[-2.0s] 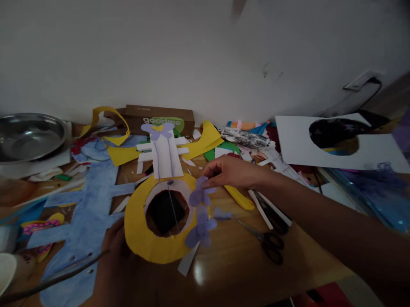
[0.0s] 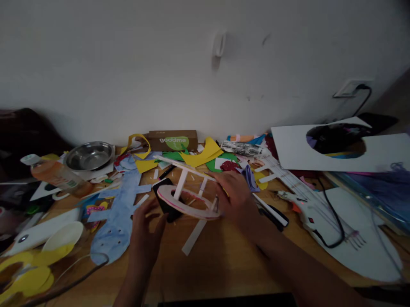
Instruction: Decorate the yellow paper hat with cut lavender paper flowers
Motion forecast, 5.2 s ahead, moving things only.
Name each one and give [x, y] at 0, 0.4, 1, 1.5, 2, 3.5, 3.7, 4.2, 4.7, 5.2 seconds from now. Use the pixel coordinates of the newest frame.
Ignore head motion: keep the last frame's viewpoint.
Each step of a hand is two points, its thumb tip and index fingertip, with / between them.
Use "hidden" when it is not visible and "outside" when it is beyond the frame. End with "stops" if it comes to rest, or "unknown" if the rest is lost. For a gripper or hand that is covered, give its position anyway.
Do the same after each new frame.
yellow paper hat: [191, 189] [207, 190] [205, 189] [204, 185] [203, 184] hidden [206, 188] [210, 190] [208, 195] [207, 197]
white hot glue gun: [306, 213] [306, 213] [306, 213] [306, 213] [306, 213] [306, 213] [314, 215] [337, 219] [277, 227] [272, 242]
left hand: [166, 214]/[157, 198] [178, 207]/[165, 172] [180, 207]/[196, 191] [194, 211]/[190, 184] [191, 184]/[196, 177] unknown
right hand: [217, 187]/[209, 178] [233, 172]/[226, 169] [257, 193]/[250, 193] [271, 226]/[277, 223] [272, 224]/[276, 215] unknown

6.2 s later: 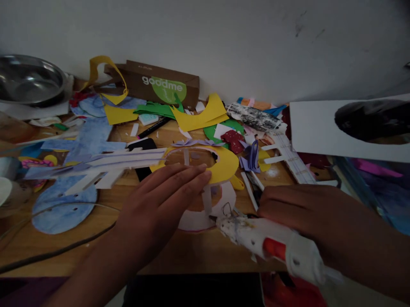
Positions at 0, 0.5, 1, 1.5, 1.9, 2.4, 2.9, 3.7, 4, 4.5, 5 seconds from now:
white hot glue gun: [269, 241] [266, 238] [266, 239] [280, 215] [285, 205] [287, 192] [292, 195] stops
lavender paper flower: [183, 142] [182, 144] [183, 143] [184, 142] [192, 139] stops
left hand: [190, 194]/[210, 176] [190, 197]/[210, 179] [188, 201]/[210, 184] [183, 199]/[208, 182] [178, 194]/[207, 178] [181, 192]/[209, 175] [182, 194]/[212, 179] [183, 196]/[210, 180] [184, 197]/[210, 181] [182, 196]/[207, 180] [185, 199]/[212, 182]
right hand: [271, 215]/[268, 231] [271, 209]/[264, 228] [274, 210]/[258, 226] unknown

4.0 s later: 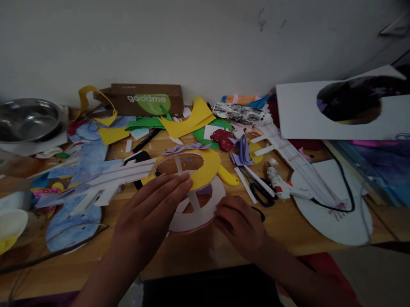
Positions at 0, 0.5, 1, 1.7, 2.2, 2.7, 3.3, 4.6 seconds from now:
yellow paper hat: [187, 182] [187, 181] [188, 180] [191, 181] [195, 178] [201, 160] [180, 160] [185, 150]
lavender paper flower: [175, 150] [174, 149] [174, 149] [177, 147] [183, 144] [193, 117] [175, 117] [183, 104]
left hand: [173, 202]/[191, 185] [171, 202]/[189, 185] [173, 204]/[192, 186] [176, 206]/[198, 188] [176, 201]/[204, 182] [139, 226]/[135, 200] [132, 190]/[161, 186] [167, 195]/[164, 175]
right hand: [217, 217]/[212, 212] [216, 217]/[213, 213] [217, 217]/[214, 212] [221, 220]/[213, 215] [225, 220]/[215, 214] [226, 204]/[220, 204] [209, 208]/[199, 205] [200, 188]/[180, 169]

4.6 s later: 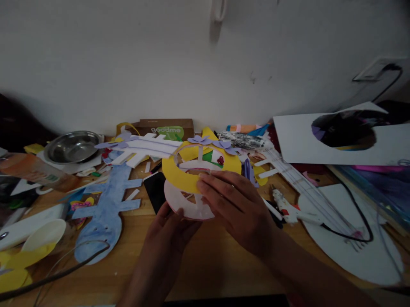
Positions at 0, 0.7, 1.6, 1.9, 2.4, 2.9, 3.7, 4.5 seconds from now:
yellow paper hat: [200, 172] [199, 171] [202, 171] [202, 171] [165, 158] [146, 163] [165, 177] [165, 177]
lavender paper flower: [199, 141] [199, 141] [202, 140] [203, 139] [162, 122] [152, 141] [179, 155] [181, 155]
lavender paper flower: hidden hidden hidden hidden [213, 206] [201, 183] [211, 210] [216, 218]
left hand: [185, 207]/[182, 191] [185, 204]/[181, 190] [188, 203]/[182, 189] [188, 203]/[182, 189] [162, 191]/[158, 181] [138, 192]/[134, 188] [148, 198]/[136, 188] [210, 243]/[230, 233]
right hand: [212, 202]/[198, 186] [211, 199]/[198, 182] [216, 196]/[201, 179] [215, 197]/[201, 179] [230, 199]/[224, 181] [208, 193]/[203, 191] [222, 222]/[210, 216] [287, 234]/[281, 227]

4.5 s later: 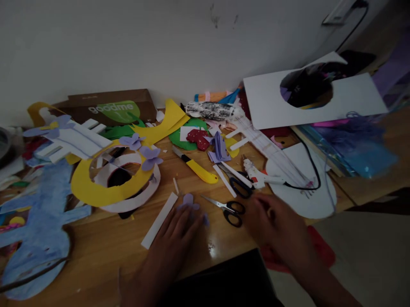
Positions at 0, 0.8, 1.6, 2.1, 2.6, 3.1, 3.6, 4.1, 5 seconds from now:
white hot glue gun: [257, 176] [246, 210] [230, 202] [226, 211] [223, 208] [222, 207] [223, 206] [224, 207] [259, 166]
lavender paper flower: [188, 204] [201, 206] [202, 208] [204, 203] [202, 202] [202, 202] [202, 203] [202, 203] [202, 210]
white paper strip: [160, 220] [160, 220] [160, 220] [160, 220] [160, 220] [160, 229] [159, 228] [158, 228] [153, 233]
left hand: [183, 231]/[202, 217] [200, 234]/[200, 215] [205, 241]/[203, 217] [211, 242]/[210, 212] [212, 242]/[209, 212] [208, 242]/[206, 215] [209, 240]/[206, 215] [208, 239]/[206, 215] [204, 243]/[202, 221]
right hand: [254, 206]/[249, 199] [265, 207]/[239, 198] [252, 203]/[228, 196] [243, 213]/[230, 211] [238, 210]/[225, 208] [231, 210]/[224, 205] [231, 211]/[224, 202] [232, 212]/[225, 203] [257, 176]/[262, 186]

